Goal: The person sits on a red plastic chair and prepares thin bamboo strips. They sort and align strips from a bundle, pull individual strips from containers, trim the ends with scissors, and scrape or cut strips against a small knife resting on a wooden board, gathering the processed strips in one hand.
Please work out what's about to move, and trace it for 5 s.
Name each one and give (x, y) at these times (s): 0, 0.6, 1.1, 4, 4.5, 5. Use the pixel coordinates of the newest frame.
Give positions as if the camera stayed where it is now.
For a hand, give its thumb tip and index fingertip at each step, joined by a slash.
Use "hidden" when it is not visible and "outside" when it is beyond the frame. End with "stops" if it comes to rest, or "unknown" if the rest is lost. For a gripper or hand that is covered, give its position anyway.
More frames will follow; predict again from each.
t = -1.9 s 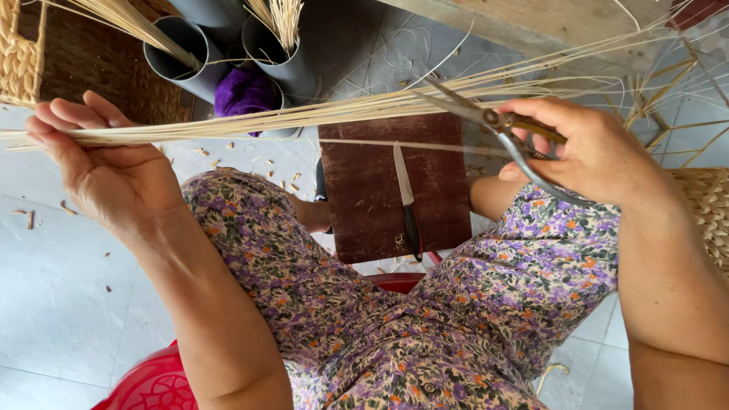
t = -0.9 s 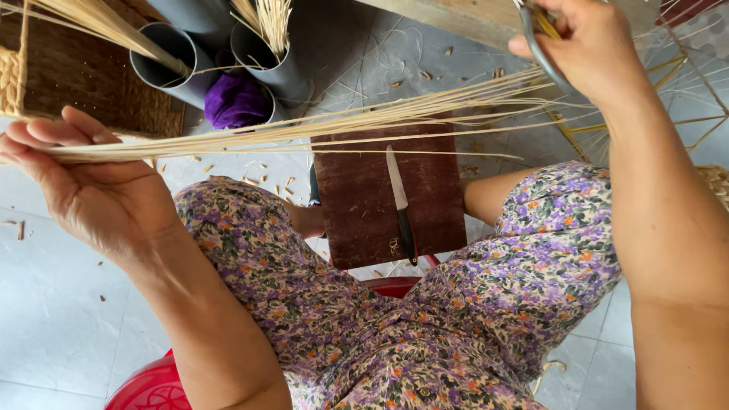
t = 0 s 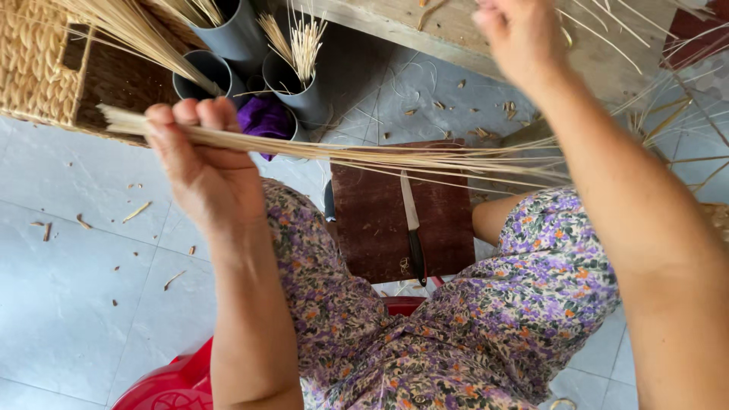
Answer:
metal scissors: (524, 42) (516, 28) stops
bundle of thin bamboo strips: (353, 155) (488, 204) (593, 192) (603, 187) (620, 158) (575, 137)
left hand: (152, 128)/(171, 125) (330, 123)/(355, 117) (392, 180)/(390, 147) outside (458, 232)/(464, 218) (441, 245)/(444, 257)

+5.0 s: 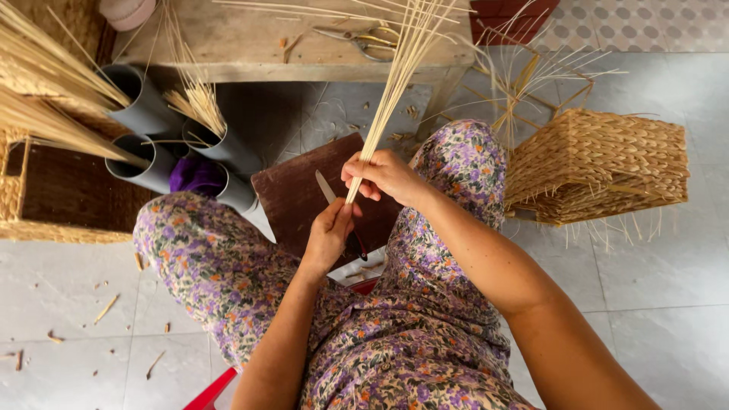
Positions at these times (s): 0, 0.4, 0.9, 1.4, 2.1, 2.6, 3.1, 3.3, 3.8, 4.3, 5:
bundle of thin bamboo strips: (399, 80) (411, 79) (375, 41) (373, 63) (405, 13) (432, 46) (408, 83) (399, 109) (376, 92) (375, 78) (388, 78)
left hand: (350, 206)/(357, 216) (344, 220)/(351, 228) (339, 196)/(345, 199) (353, 179)/(356, 171) (360, 179)/(359, 179) (353, 192)/(356, 200) (342, 178)/(351, 181) (325, 176)/(338, 189) (260, 150)/(272, 152) (175, 80)/(175, 77) (190, 75)/(191, 78)
right hand: (349, 163)/(347, 177) (373, 122)/(366, 144) (341, 119)/(340, 134) (344, 142)/(343, 145) (355, 125)/(357, 135) (392, 108)/(395, 137) (338, 185)/(310, 161) (329, 179)/(307, 162) (327, 134)/(328, 133) (326, 114)/(326, 116) (334, 116)/(331, 116)

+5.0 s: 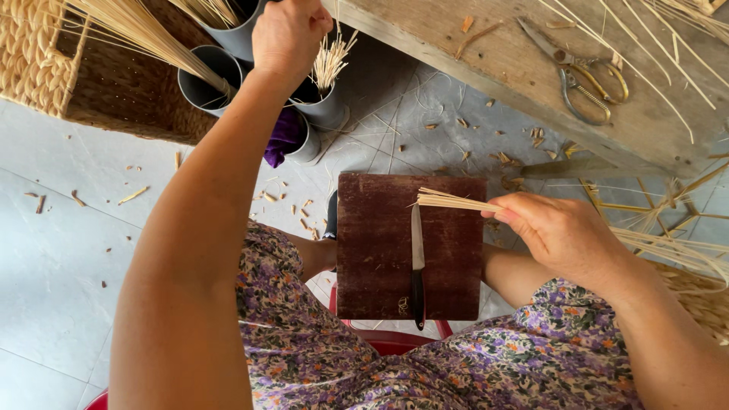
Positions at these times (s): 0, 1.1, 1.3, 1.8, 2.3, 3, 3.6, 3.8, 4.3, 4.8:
bundle of thin bamboo strips: (621, 237) (700, 261) (715, 276) (673, 322) (674, 335) (673, 357) (664, 322) (640, 296) (579, 175) (580, 172)
single thin bamboo strip: (338, 23) outside outside (525, 244) (536, 243) hidden hidden hidden hidden hidden
left hand: (324, 18)/(323, 23) outside outside (426, 158)/(431, 126) (474, 182)/(462, 153) (493, 177)/(477, 125) (469, 169)/(474, 152) (413, 148)/(415, 134) (246, 87)/(245, 79) (472, 187)/(476, 141)
right hand: (499, 220)/(491, 209) (602, 157)/(578, 151) (644, 159)/(611, 157) (554, 206)/(523, 199) (543, 214)/(516, 199) (541, 204)/(513, 209) (530, 192)/(507, 193) (486, 192)/(479, 166) (444, 155)/(454, 149) (362, 192)/(372, 196)

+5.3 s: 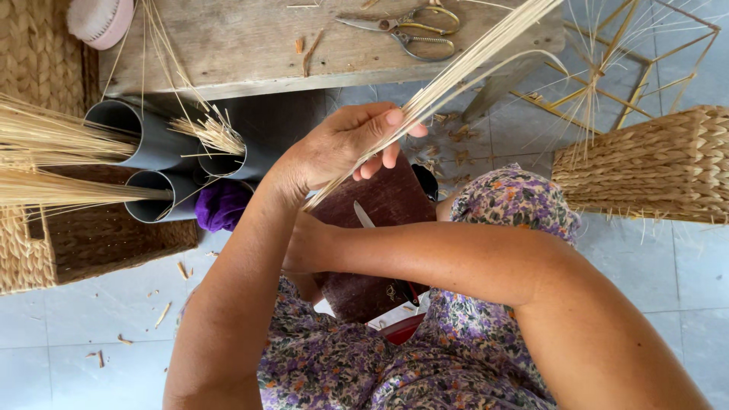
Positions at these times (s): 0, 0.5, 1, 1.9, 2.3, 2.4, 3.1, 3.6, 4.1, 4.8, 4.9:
metal scissors: (399, 26) (399, 26) (393, 26) (412, 86) (428, 276) (422, 297) (376, 303) (377, 303) (377, 305) stops
bundle of thin bamboo strips: (421, 105) (361, 123) (268, 155) (306, 291) (321, 280) (326, 282) (346, 301) (348, 304) stops
left hand: (398, 116)/(419, 134) (353, 137)/(365, 141) (266, 165)/(275, 167) (306, 300)/(322, 297) (323, 283)/(335, 282) (327, 283)/(340, 282) (347, 300)/(357, 302) (348, 305)/(358, 305) (351, 307)/(360, 308) stops
right hand: (265, 254)/(270, 249) (296, 272)/(300, 263) (423, 51)/(403, 27) (422, 106)/(421, 78) (441, 303)/(423, 271) (434, 319)/(414, 294) (378, 317)/(374, 306) (380, 314)/(379, 307) (379, 317)/(379, 313) (381, 328)/(381, 320) (379, 326)/(381, 319)

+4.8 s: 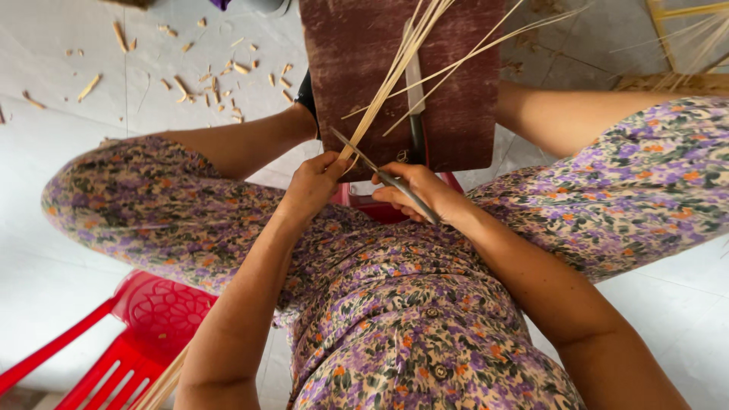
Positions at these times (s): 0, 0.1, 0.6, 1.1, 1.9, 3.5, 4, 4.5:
metal scissors: (382, 174) (385, 173) (396, 179) (393, 181) (396, 185) outside hidden hidden
bundle of thin bamboo strips: (343, 159) (346, 158) (342, 163) (345, 168) (344, 173) (282, 233) (265, 132) outside
left hand: (346, 161)/(353, 169) (346, 163)/(355, 169) (343, 164)/(353, 169) (345, 170)/(355, 174) (346, 172)/(356, 176) (307, 167)/(323, 177) outside unknown
right hand: (376, 195)/(376, 186) (373, 192)/(375, 185) (371, 200)/(378, 193) (372, 203)/(384, 196) (373, 206)/(383, 197) outside unknown

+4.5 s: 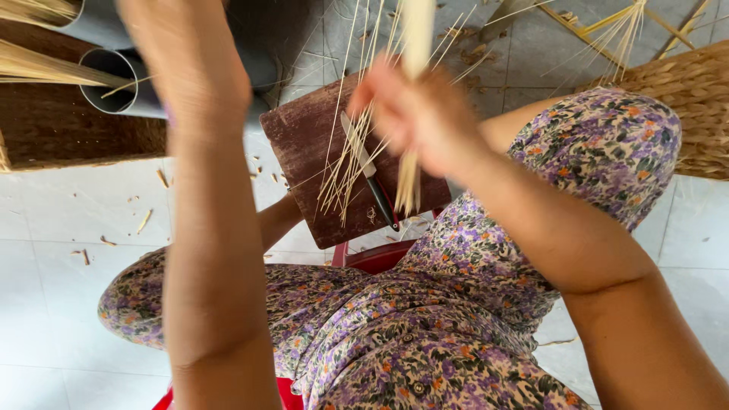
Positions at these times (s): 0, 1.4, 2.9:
bundle of thin bamboo strips: (415, 80) (371, 34) (296, 24)
bunch of thin bamboo offcuts: (360, 125) (205, 69) (200, 1)
right hand: (378, 76)/(367, 124) (334, 77)/(314, 86) (308, 125)/(306, 111)

